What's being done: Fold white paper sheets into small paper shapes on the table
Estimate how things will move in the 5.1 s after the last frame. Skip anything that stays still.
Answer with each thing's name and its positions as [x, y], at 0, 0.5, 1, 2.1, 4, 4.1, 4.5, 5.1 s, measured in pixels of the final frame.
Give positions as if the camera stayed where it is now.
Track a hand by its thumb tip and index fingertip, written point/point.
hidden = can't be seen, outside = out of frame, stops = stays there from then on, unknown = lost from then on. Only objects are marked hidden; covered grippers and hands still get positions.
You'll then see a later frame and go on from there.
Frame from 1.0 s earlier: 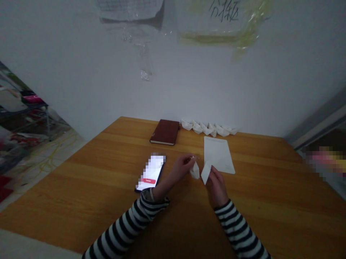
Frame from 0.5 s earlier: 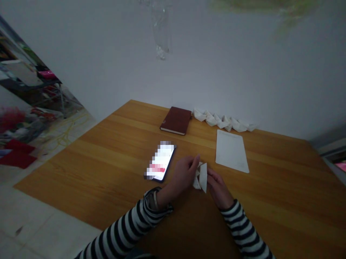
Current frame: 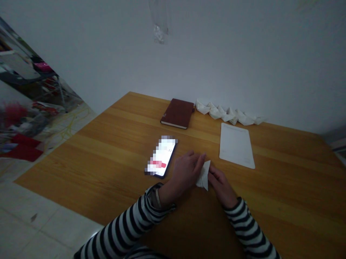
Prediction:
small folded white paper boat: [204, 176] [203, 171] [213, 150] [205, 130] stops
left hand: [203, 156]/[199, 167] [203, 154]/[201, 169] [195, 149]/[196, 147] [200, 157]/[201, 153] [214, 159]/[215, 165] unknown
right hand: [204, 171]/[197, 170] [197, 175]/[192, 171] [215, 152]/[215, 156] [228, 161]/[230, 152] [228, 159]/[228, 158] [229, 159]/[228, 157] [229, 161]/[227, 155] [227, 159]/[224, 152]

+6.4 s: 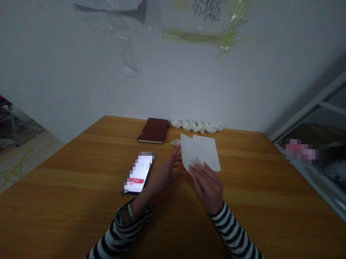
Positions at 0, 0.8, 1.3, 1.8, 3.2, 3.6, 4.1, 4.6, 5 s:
white lined paper sheet: [194, 155] [190, 160] [187, 166] [188, 170] stops
left hand: [185, 170]/[180, 149] [177, 174]/[178, 165] [174, 165]/[172, 156] [174, 166]/[178, 162] [177, 167]/[183, 168] [176, 167]/[183, 168] [175, 167]/[183, 174] [175, 166]/[178, 178] [175, 167]/[177, 178]
right hand: [196, 179]/[188, 169] [198, 173]/[194, 173] [192, 176]/[190, 173] [194, 175]/[193, 175] [197, 174]/[195, 173] [196, 175]/[195, 174] [197, 175]/[196, 174] [201, 170]/[207, 160] [204, 169]/[200, 168]

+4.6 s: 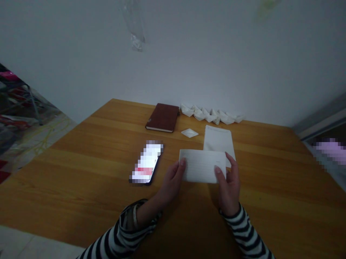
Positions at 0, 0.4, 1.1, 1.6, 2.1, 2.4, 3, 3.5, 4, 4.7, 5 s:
white lined paper sheet: [203, 166] [203, 167] [203, 167] [196, 174] [191, 175] [194, 171] [193, 169] [199, 178] [203, 163] [206, 164] [208, 163]
left hand: [187, 160]/[189, 173] [186, 161]/[188, 173] [187, 160]/[190, 172] [188, 159]/[188, 158] [188, 160]/[188, 163] [187, 158]/[187, 159] [186, 158]/[186, 161] [192, 164]/[193, 170] [190, 162]/[192, 162] [192, 163]/[193, 165] [192, 164]/[192, 158]
right hand: [217, 167]/[223, 156] [221, 167]/[215, 165] [219, 167]/[213, 166] [210, 167]/[204, 170] [201, 171]/[198, 170] [196, 175]/[194, 172] [209, 168]/[204, 170] [224, 164]/[215, 174] [215, 165]/[208, 170] [211, 166]/[205, 167] [208, 168]/[202, 166]

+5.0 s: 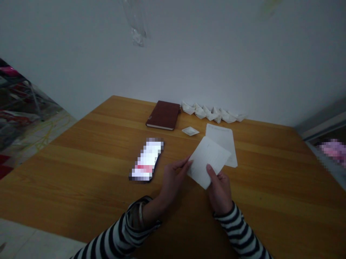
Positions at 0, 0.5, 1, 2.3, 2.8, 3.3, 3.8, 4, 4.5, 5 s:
white lined paper sheet: [208, 161] [204, 159] [203, 157] [195, 195] [194, 182] [196, 188] [187, 161] [197, 179] [193, 167] [196, 162]
left hand: [192, 162]/[192, 157] [189, 160]/[190, 161] [190, 162]/[191, 166] [191, 166]/[191, 167] [187, 164]/[187, 167] [189, 171]/[194, 174] [173, 156]/[178, 158] [182, 164]/[187, 168] [174, 158]/[180, 160] [204, 188]/[207, 185]
right hand: [208, 166]/[203, 164] [206, 167]/[200, 167] [213, 166]/[204, 169] [201, 180]/[211, 193] [209, 168]/[207, 163] [201, 172]/[199, 172] [228, 160]/[226, 159] [209, 167]/[205, 164] [222, 162]/[220, 163] [202, 165]/[197, 168]

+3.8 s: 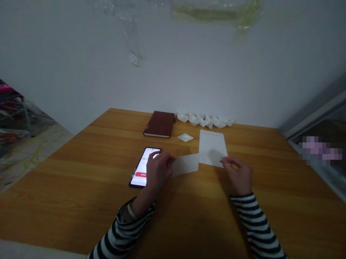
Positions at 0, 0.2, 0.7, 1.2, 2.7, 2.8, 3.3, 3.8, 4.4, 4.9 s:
white lined paper sheet: [184, 165] [194, 180] [190, 170] [192, 165] [181, 162] [183, 160] [195, 180] [191, 166] [168, 148] [200, 162]
left hand: [171, 161]/[175, 163] [180, 168]/[184, 171] [172, 163]/[177, 164] [200, 188]/[203, 186] [168, 154]/[168, 156] [172, 156]/[172, 159] [184, 169]/[187, 172] [179, 162]/[179, 166] [153, 149]/[153, 152] [209, 201]/[208, 185]
right hand: [221, 162]/[220, 161] [204, 169]/[200, 166] [215, 163]/[214, 164] [197, 167]/[193, 170] [212, 166]/[211, 168] [214, 165]/[212, 162] [202, 173]/[198, 172] [206, 169]/[202, 162] [221, 161]/[219, 160] [207, 163]/[204, 171]

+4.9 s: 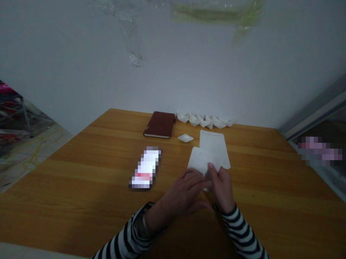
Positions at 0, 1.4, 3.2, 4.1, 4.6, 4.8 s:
white lined paper sheet: [200, 163] [194, 162] [196, 160] [195, 161] [194, 159] [197, 162]
left hand: [209, 202]/[208, 186] [182, 165]/[179, 157] [191, 172]/[193, 162] [190, 172]/[193, 163] [193, 175]/[192, 162] [182, 165]/[183, 155]
right hand: [207, 164]/[204, 172] [211, 164]/[198, 156] unknown

